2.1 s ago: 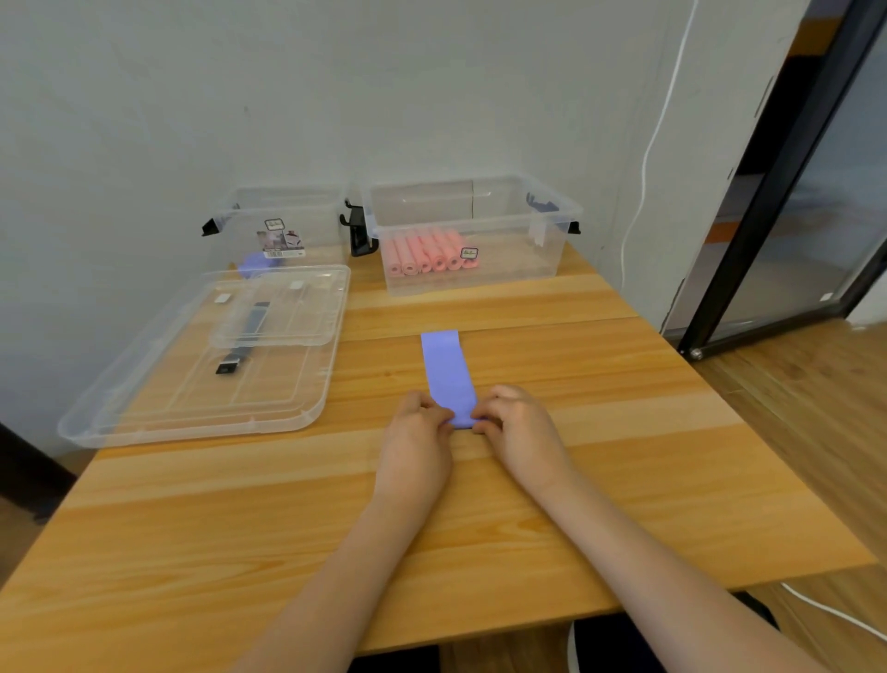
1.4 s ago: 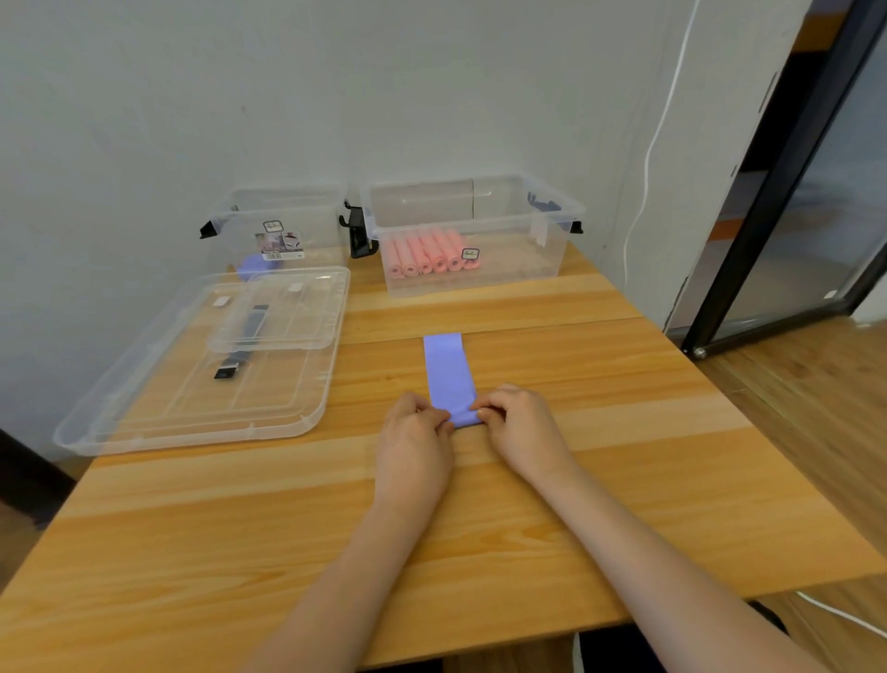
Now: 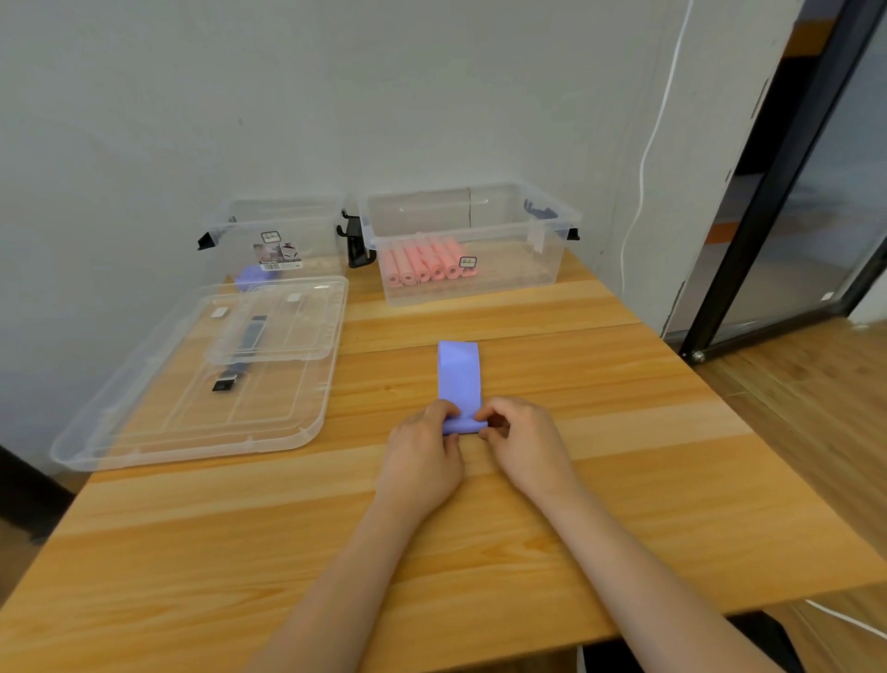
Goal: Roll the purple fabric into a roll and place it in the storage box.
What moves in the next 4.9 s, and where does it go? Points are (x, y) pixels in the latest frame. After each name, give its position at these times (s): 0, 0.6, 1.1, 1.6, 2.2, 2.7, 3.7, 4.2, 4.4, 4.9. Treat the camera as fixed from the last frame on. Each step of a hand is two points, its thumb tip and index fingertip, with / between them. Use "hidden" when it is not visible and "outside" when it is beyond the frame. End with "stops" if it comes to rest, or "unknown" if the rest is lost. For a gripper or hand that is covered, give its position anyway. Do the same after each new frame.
purple fabric strip: (460, 389) (457, 388) (456, 385) (457, 380) (456, 375) (454, 365) (453, 376) (453, 370) (452, 366) (449, 360)
left hand: (451, 434)/(454, 408) (443, 432)/(453, 415) (446, 422)/(444, 414) (440, 417)/(443, 402) (461, 429)/(442, 419) (465, 413)/(457, 379) (431, 400)/(434, 380) (436, 384)/(440, 382) (444, 398)/(451, 402) (451, 407)/(449, 394)
right hand: (488, 430)/(475, 418) (490, 431)/(481, 429) (483, 415)/(474, 408) (483, 405)/(474, 402) (479, 404)/(476, 411) (465, 393)/(458, 376) (476, 397)/(471, 383) (467, 400)/(464, 398) (465, 388)/(458, 390) (474, 379)/(456, 353)

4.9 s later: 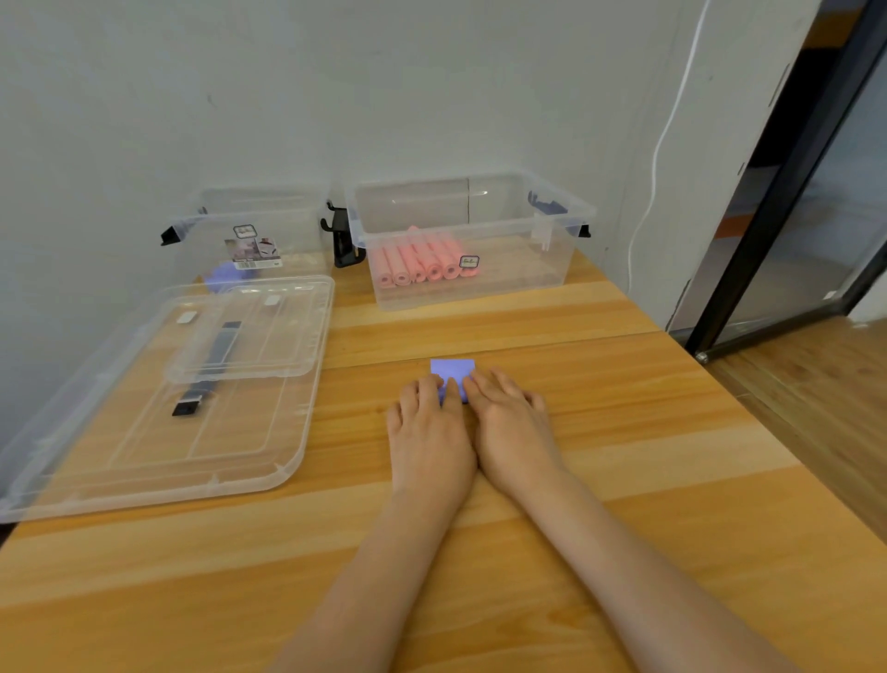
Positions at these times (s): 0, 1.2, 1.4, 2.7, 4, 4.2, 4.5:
purple fabric strip: (452, 377) (457, 365) (458, 365) (348, 221) (245, 244) (242, 257) (244, 265)
left hand: (454, 435)/(451, 415) (447, 383)/(437, 338) (441, 384)/(438, 343) (354, 218)/(351, 209) (178, 224)/(176, 236) (184, 249)/(171, 228) (182, 262)/(164, 217)
right hand: (482, 401)/(458, 368) (463, 363)/(458, 343) (467, 364)/(460, 347) (357, 238)/(352, 217) (257, 239)/(260, 240) (252, 253)/(257, 254) (251, 260)/(259, 262)

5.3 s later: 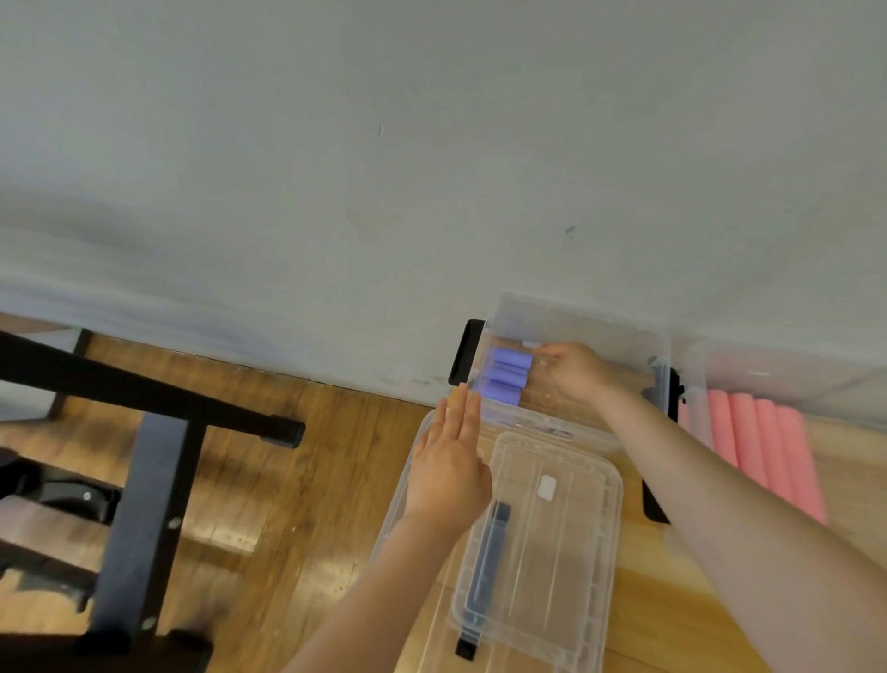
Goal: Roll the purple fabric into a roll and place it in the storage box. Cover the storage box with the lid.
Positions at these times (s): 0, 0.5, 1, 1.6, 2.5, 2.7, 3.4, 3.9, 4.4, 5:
small clear lid: (538, 547) (543, 541) (576, 561) (650, 452) (574, 382) (567, 378) (554, 386) (548, 381) stops
small clear storage box: (568, 375) (568, 375) (568, 375) (568, 375) (568, 375) (568, 375) (551, 396) (544, 390) stops
left hand: (474, 446)/(465, 378) (496, 617)/(467, 544) (536, 637)/(550, 597) (591, 555)/(602, 446) (507, 372)/(501, 326) (486, 364)/(451, 333) (467, 383)/(461, 369) (461, 378)/(454, 382) (467, 376)/(439, 368) (462, 373)/(449, 360)
right hand: (545, 362)/(530, 349) (545, 602)/(542, 538) outside/(550, 577) (791, 477)/(774, 475) (670, 394)/(689, 369) (658, 398)/(678, 373) (646, 398)/(667, 361) (637, 387)/(660, 395) (642, 386)/(652, 395) (652, 389)/(648, 395)

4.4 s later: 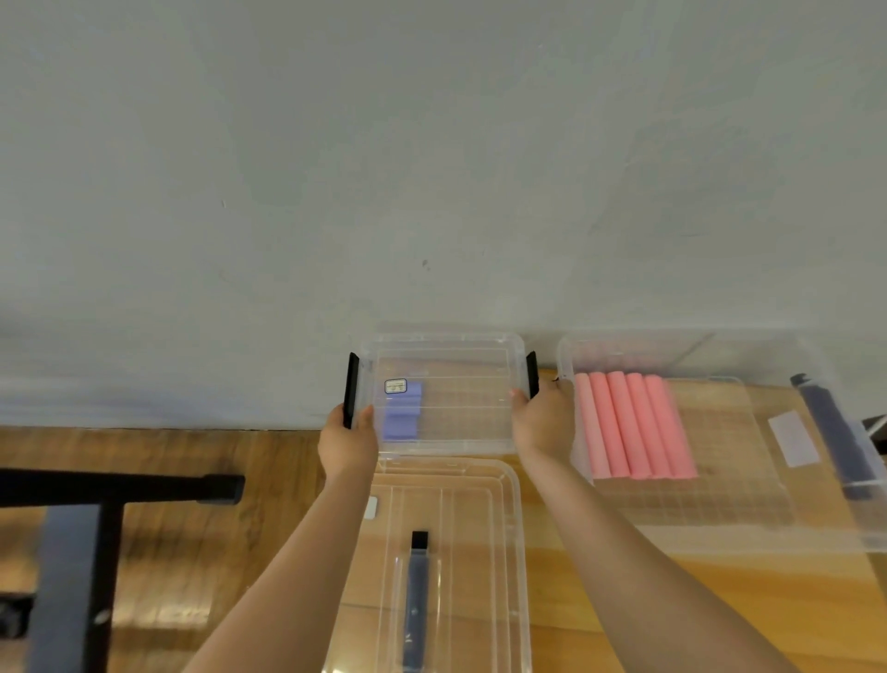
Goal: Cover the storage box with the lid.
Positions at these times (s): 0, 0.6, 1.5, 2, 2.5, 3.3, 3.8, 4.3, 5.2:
large clear lid with black handle: (420, 593) (420, 593) (420, 603) outside outside (755, 435) (695, 430) (676, 418) (666, 423)
left hand: (363, 406)/(340, 402) (360, 404)/(349, 393) outside/(449, 618) outside outside (701, 555)/(671, 533) (637, 568)/(609, 551) (606, 537)/(562, 523) (606, 475)/(580, 475)
right hand: (519, 384)/(531, 390) (527, 385)/(529, 390) (497, 599)/(526, 549) outside outside (852, 630)/(776, 568) (782, 601)/(726, 581) (750, 543)/(727, 516) (860, 456)/(875, 450)

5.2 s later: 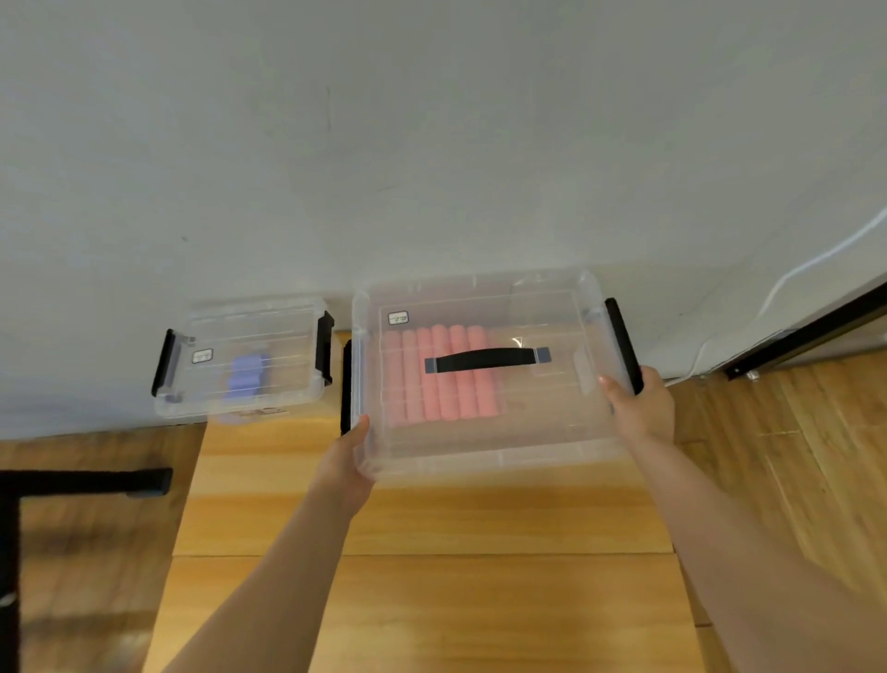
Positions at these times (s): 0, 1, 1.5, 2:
large clear lid with black handle: (489, 369) (489, 370) (484, 373) (460, 380)
large clear storage box: (489, 382) (489, 383) (485, 384) (462, 390)
left hand: (375, 414)/(379, 420) (360, 425)/(346, 408) (367, 407)/(323, 366) (345, 418)/(298, 369)
right hand: (603, 373)/(628, 369) (616, 386)/(627, 383) (614, 388)/(635, 361) (544, 396)/(570, 363)

